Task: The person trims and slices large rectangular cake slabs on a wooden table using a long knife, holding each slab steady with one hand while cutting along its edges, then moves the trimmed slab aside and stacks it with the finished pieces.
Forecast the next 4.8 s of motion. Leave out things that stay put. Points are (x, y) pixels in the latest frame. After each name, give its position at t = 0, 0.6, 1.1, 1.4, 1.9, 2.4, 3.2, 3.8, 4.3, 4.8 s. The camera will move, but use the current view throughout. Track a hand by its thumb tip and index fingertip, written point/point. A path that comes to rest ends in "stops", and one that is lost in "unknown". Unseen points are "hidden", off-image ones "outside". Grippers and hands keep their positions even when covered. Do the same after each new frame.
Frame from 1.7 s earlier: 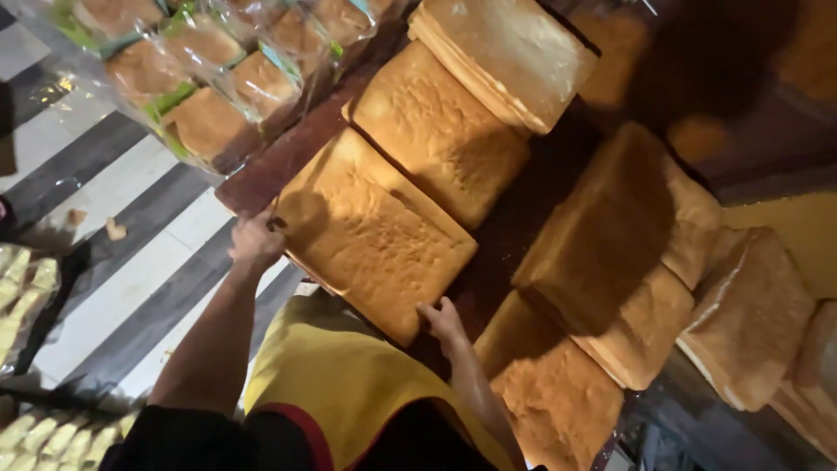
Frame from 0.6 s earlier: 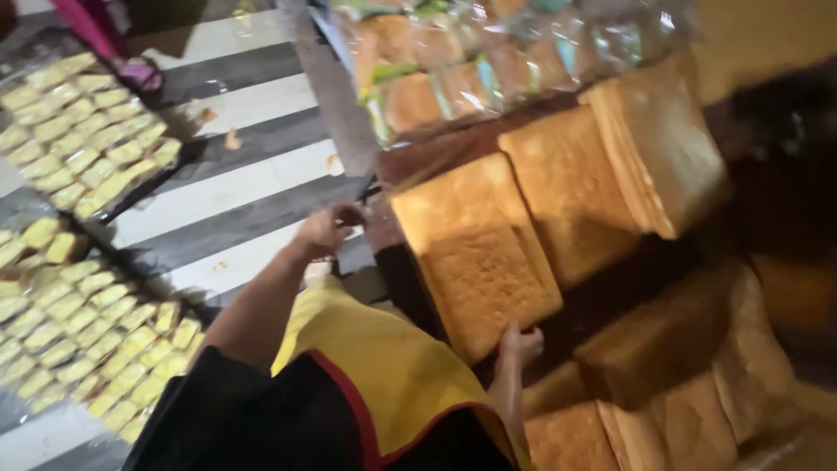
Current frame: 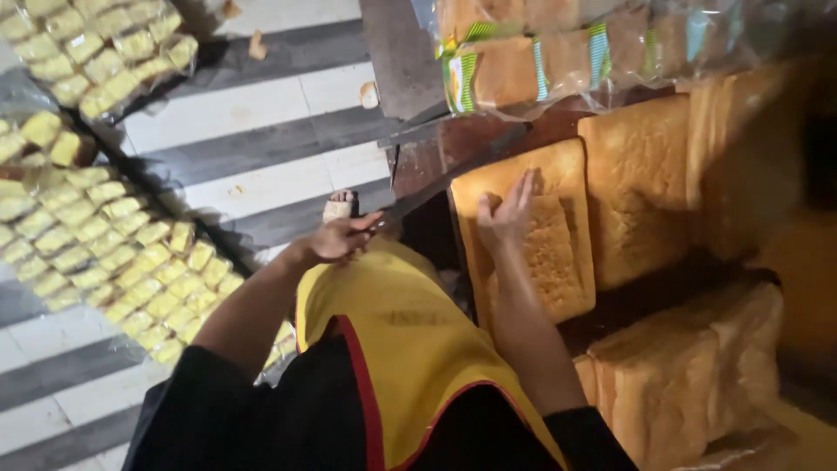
large rectangular golden cake slab: (526, 241) (530, 233) (531, 221) (529, 218) (532, 217) (523, 232) (525, 233) (523, 231) (539, 219) (536, 233)
long knife with dark handle: (442, 181) (471, 171) (449, 192) (434, 204) (438, 199) (427, 201) (417, 215) (403, 228) (408, 218) (406, 214)
left hand: (368, 237)/(382, 214) (418, 219)/(432, 196) (406, 229)/(422, 203) (394, 237)/(409, 212) (428, 208)/(441, 188) (404, 219)/(417, 199) (402, 231)/(414, 211) (381, 240)/(397, 221) (387, 232)/(405, 212) (383, 228)/(405, 209)
right hand: (487, 197)/(526, 174) (483, 181)/(528, 163) (477, 178)/(525, 160) (475, 175)/(522, 155) (470, 176)/(514, 156) (526, 159)/(567, 147) (505, 167)/(546, 149) (501, 170)/(543, 152) (463, 192)/(514, 169) (452, 195)/(511, 175)

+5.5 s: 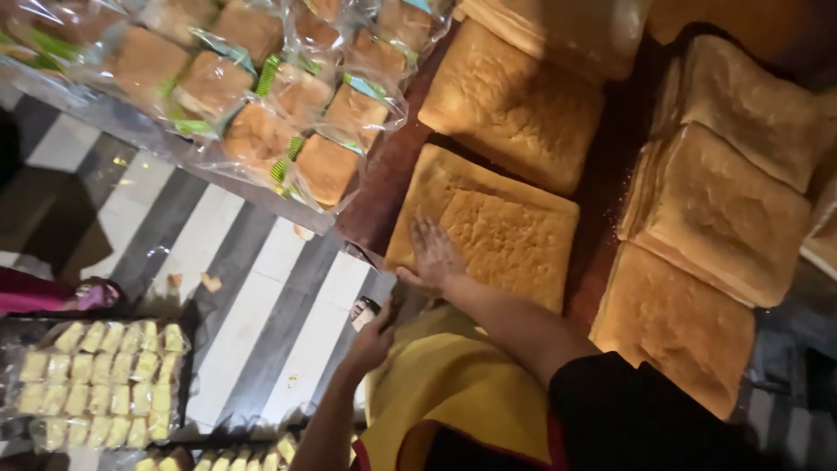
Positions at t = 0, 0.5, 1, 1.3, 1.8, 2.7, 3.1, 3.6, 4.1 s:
large rectangular golden cake slab: (484, 235) (483, 224) (477, 222) (456, 228) (419, 236) (415, 244) (421, 237) (426, 238) (416, 240)
long knife with dark handle: (395, 296) (392, 312) (398, 320) (401, 289) (380, 307) (378, 310) (382, 303) (381, 307) (367, 311)
left hand: (392, 325)/(390, 292) (391, 354)/(389, 319) (396, 361)/(391, 325) (405, 313)/(397, 287) (383, 355)/(371, 322) (379, 345)/(372, 308) (382, 332)/(378, 303) (376, 338)/(377, 318) (363, 336)/(361, 311)
right hand: (398, 269)/(415, 217) (396, 263)/(407, 216) (391, 260)/(395, 213) (384, 269)/(384, 219) (402, 301)/(396, 252) (394, 304)/(392, 264) (396, 307)/(388, 272) (395, 308)/(388, 272) (396, 317)/(387, 272)

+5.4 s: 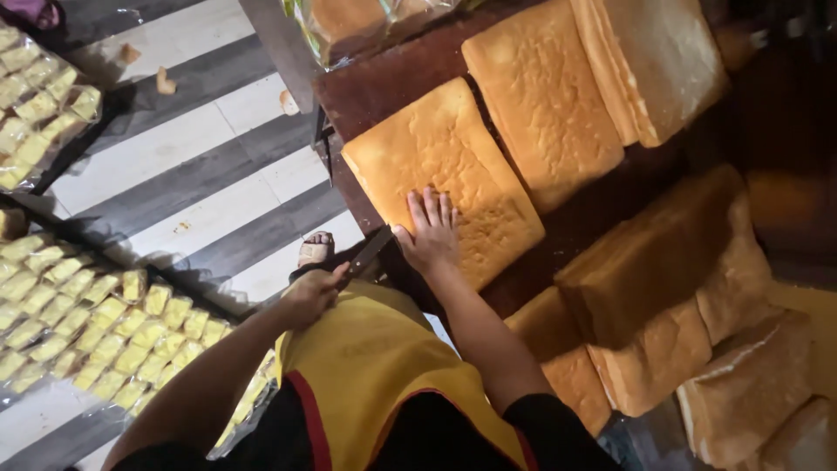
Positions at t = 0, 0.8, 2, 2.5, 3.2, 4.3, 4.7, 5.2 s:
large rectangular golden cake slab: (443, 183) (455, 194) (436, 169) (434, 171) (429, 166) (419, 161) (419, 160) (434, 168)
left hand: (338, 290)/(351, 264) (372, 264)/(385, 237) (345, 278)/(353, 248) (358, 270)/(367, 240) (364, 257)/(377, 229) (358, 281)/(370, 248) (367, 264)/(382, 240) (362, 264)/(370, 248)
right hand: (396, 228)/(412, 194) (416, 227)/(432, 198) (410, 246)/(440, 205) (408, 243)/(436, 204) (403, 235)/(430, 198) (403, 229)/(421, 196) (403, 228)/(421, 196) (430, 222)/(446, 195)

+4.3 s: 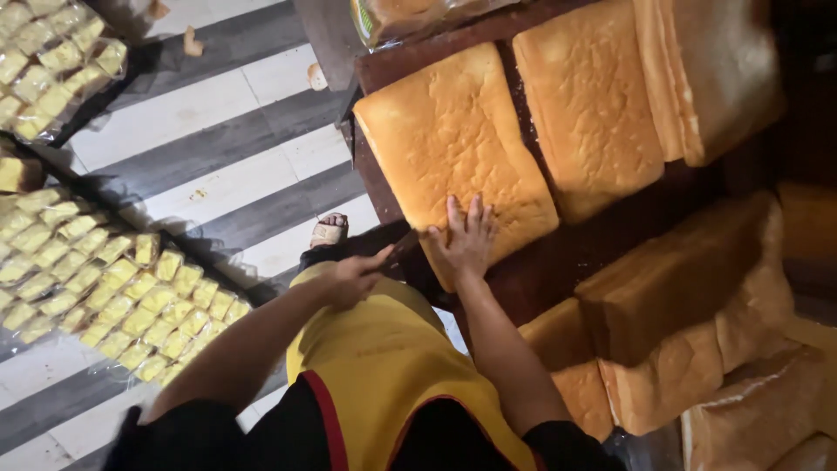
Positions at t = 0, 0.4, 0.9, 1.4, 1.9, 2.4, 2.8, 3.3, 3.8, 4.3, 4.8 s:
large rectangular golden cake slab: (455, 160) (456, 159) (470, 169) (470, 172) (468, 182) (467, 183) (463, 179) (458, 175) (458, 172) (451, 175) (451, 173)
left hand: (380, 276)/(395, 242) (390, 258)/(407, 235) (383, 257)/(392, 241) (387, 251)/(404, 227) (383, 251)/(400, 229) (363, 253)/(384, 233) (377, 251)/(397, 230) (387, 256)/(407, 235) (391, 258)/(410, 236) (382, 255)/(406, 237) (381, 253)/(397, 239)
right hand: (431, 227)/(453, 196) (431, 227)/(453, 196) (459, 223)/(478, 197) (511, 233)/(549, 229) (508, 239)/(549, 235) (510, 239)/(550, 236) (507, 235)/(546, 233) (505, 232)/(543, 231) (508, 231)/(544, 231) (516, 234)/(545, 240) (516, 233)/(544, 235)

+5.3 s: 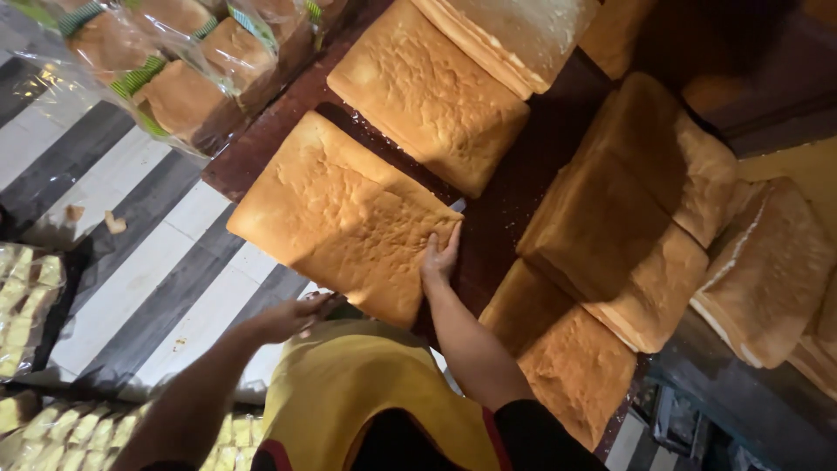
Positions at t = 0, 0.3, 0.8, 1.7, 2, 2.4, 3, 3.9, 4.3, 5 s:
large rectangular golden cake slab: (345, 218) (353, 219) (359, 220) (362, 226) (371, 224) (387, 227) (393, 235) stops
long knife with dark handle: (333, 302) (346, 298) (346, 298) (336, 301) (351, 297) (327, 301) (318, 314) (363, 318) (335, 326) (321, 321)
left hand: (320, 311)/(334, 296) (337, 302)/(347, 298) (333, 308)/(344, 301) (318, 321)/(335, 297) (350, 309)/(358, 299) (302, 326)/(316, 303) (278, 339)/(294, 318) (345, 336)/(357, 311) (285, 368)/(297, 347) (266, 348)/(284, 328)
right hand: (432, 233)/(458, 219) (436, 234)/(460, 219) (435, 236)/(457, 219) (439, 238)/(457, 221) (418, 268)/(438, 243) (406, 288)/(423, 259) (388, 310)/(414, 268) (384, 311)/(404, 271) stops

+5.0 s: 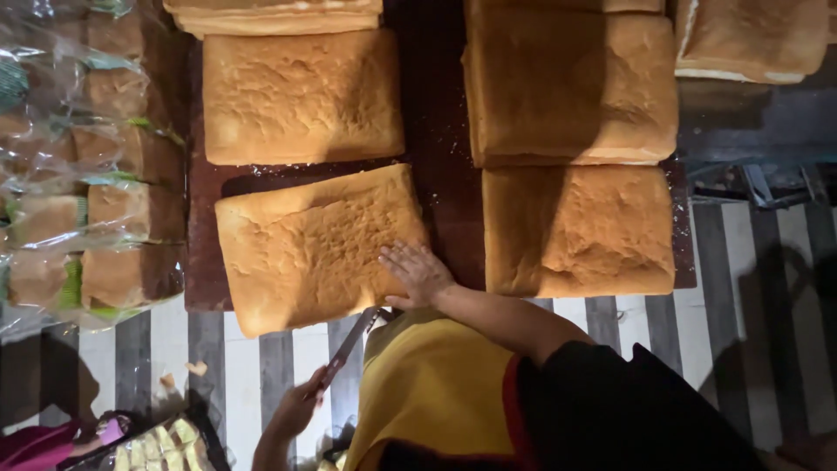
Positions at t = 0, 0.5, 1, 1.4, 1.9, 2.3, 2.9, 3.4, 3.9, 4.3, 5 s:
large rectangular golden cake slab: (323, 249) (310, 240) (295, 240) (281, 242) (281, 242) (281, 242) (281, 242) (281, 242) (281, 242) (314, 248) (310, 252)
long knife with dark handle: (354, 336) (349, 347) (380, 310) (351, 331) (328, 354) (366, 341) (279, 403) (157, 266) (206, 229) (186, 212) (186, 212)
left hand: (325, 387)/(329, 362) (314, 409)/(319, 388) (363, 348)/(368, 327) (321, 370)/(332, 354) (296, 382)/(310, 377) (338, 372)/(352, 351) (183, 454)/(205, 434) (163, 423)/(169, 407) (241, 312)/(224, 294) (258, 282)/(238, 267) (242, 284)/(226, 275)
right hand: (386, 300)/(382, 253) (382, 291)/(376, 248) (383, 287)/(371, 247) (385, 286)/(370, 245) (381, 283)/(367, 245) (379, 283)/(363, 246) (350, 276)/(337, 248) (337, 270)/(328, 244) (272, 274)/(270, 243) (390, 205)/(403, 189) (396, 224)/(419, 202)

